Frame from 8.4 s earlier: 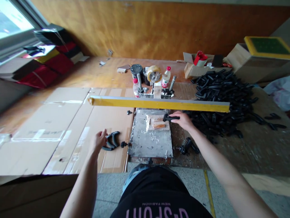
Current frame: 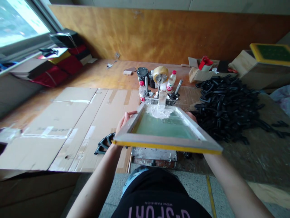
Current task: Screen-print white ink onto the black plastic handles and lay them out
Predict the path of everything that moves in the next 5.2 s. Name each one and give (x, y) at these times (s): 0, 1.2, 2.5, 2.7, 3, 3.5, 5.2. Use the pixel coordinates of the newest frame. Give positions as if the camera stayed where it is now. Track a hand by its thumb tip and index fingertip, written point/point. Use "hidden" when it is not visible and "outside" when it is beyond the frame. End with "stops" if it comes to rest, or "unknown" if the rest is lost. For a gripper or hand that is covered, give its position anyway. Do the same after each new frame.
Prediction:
screen-printing frame with green mesh: (162, 126) (159, 137) (177, 92) stops
small wooden squeegee: (162, 98) (162, 118) hidden hidden hidden hidden (161, 96)
nested bunch of black plastic handles: (106, 142) (106, 142) (95, 146) (95, 145) (92, 145) (95, 144) (104, 90)
left hand: (128, 115)/(136, 114) (139, 132)/(138, 128) (97, 159)/(104, 163) (98, 160)/(102, 164) (100, 158)/(106, 162) (99, 154)/(104, 157) (112, 95)/(108, 92)
right hand: (181, 114)/(179, 114) (160, 122)/(158, 119) (115, 148)/(114, 145) (110, 148)/(114, 143) stops

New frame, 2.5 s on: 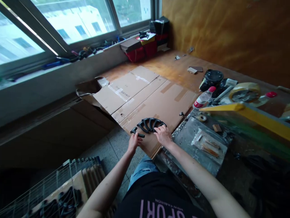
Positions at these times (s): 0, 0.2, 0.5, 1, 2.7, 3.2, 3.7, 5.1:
screen-printing frame with green mesh: (254, 120) (254, 120) (254, 120) (254, 120) (254, 120) (254, 120) (254, 120) (191, 150)
small wooden squeegee: hidden hidden hidden hidden (236, 117) (236, 117) (236, 117) (229, 129)
nested bunch of black plastic handles: (152, 125) (149, 123) (145, 121) (146, 121) (166, 79) (166, 81) stops
left hand: (139, 131)/(140, 137) (137, 132)/(138, 136) (139, 131)/(140, 137) (139, 128)/(141, 132) (169, 86)/(167, 82) (161, 97)/(159, 91) unknown
right hand: (154, 133)/(154, 130) (149, 130)/(153, 128) (149, 127)/(154, 126) (149, 127)/(153, 126) unknown

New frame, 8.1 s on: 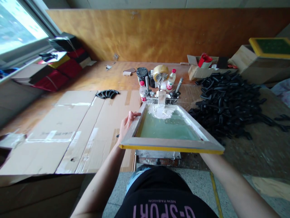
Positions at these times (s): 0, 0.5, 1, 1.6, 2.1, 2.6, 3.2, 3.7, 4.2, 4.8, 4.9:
screen-printing frame with green mesh: (165, 127) (171, 110) (165, 132) (161, 134) (161, 135) (163, 133) (171, 105) (171, 105) (171, 105) (163, 133) (162, 134)
small wooden squeegee: (162, 98) (162, 98) (162, 98) (165, 109) (162, 119) (163, 101) (164, 94) stops
black plastic handle: hidden hidden hidden hidden hidden hidden (160, 121) (144, 128) (117, 140) stops
black plastic handle: hidden hidden hidden hidden hidden hidden hidden (206, 130) (163, 122) hidden hidden
left hand: (132, 111)/(140, 116) (131, 99)/(140, 102) (137, 119)/(141, 121) (142, 131)/(141, 127) (142, 131)/(142, 127) (138, 125)/(140, 123) (151, 124)/(155, 126) unknown

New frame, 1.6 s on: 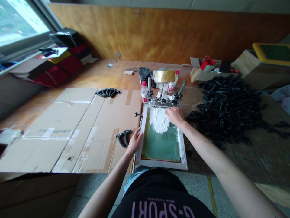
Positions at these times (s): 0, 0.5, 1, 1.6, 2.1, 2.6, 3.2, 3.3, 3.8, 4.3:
screen-printing frame with green mesh: (161, 137) (162, 138) (165, 137) (176, 110) (176, 110) (176, 110) (165, 137) stops
small wooden squeegee: (168, 113) (164, 123) (165, 104) (166, 96) (166, 96) (166, 96) (166, 96) (166, 96) (165, 127) (163, 112)
black plastic handle: hidden hidden hidden (161, 124) (145, 131) (118, 143) stops
black plastic handle: hidden hidden hidden hidden (207, 135) (164, 125) hidden hidden hidden hidden
left hand: (142, 133)/(141, 128) (143, 133)/(142, 129) (139, 127)/(141, 125) (152, 127)/(156, 129) unknown
right hand: (167, 114)/(167, 113) (166, 125)/(164, 128) (169, 105)/(169, 97) (162, 131)/(163, 130) (205, 138)/(207, 137) (167, 128)/(163, 125) (180, 112)/(180, 105) (171, 111)/(171, 102) (166, 128)/(165, 131) (162, 116)/(159, 110)

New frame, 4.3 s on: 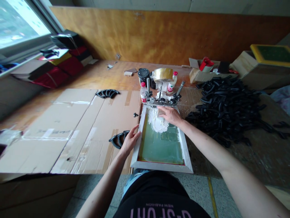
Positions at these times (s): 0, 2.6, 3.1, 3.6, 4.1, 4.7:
screen-printing frame with green mesh: (161, 138) (161, 138) (172, 121) (165, 134) (160, 136) (160, 137)
small wooden squeegee: (161, 112) (160, 103) (160, 103) (160, 103) (162, 113) (161, 124)
left hand: (140, 131)/(139, 126) (139, 131)/(141, 130) (132, 106)/(139, 110) (135, 119)/(140, 122) (142, 134)/(140, 129) (141, 134)/(140, 130)
right hand: (160, 116)/(158, 110) (182, 110)/(179, 108) unknown

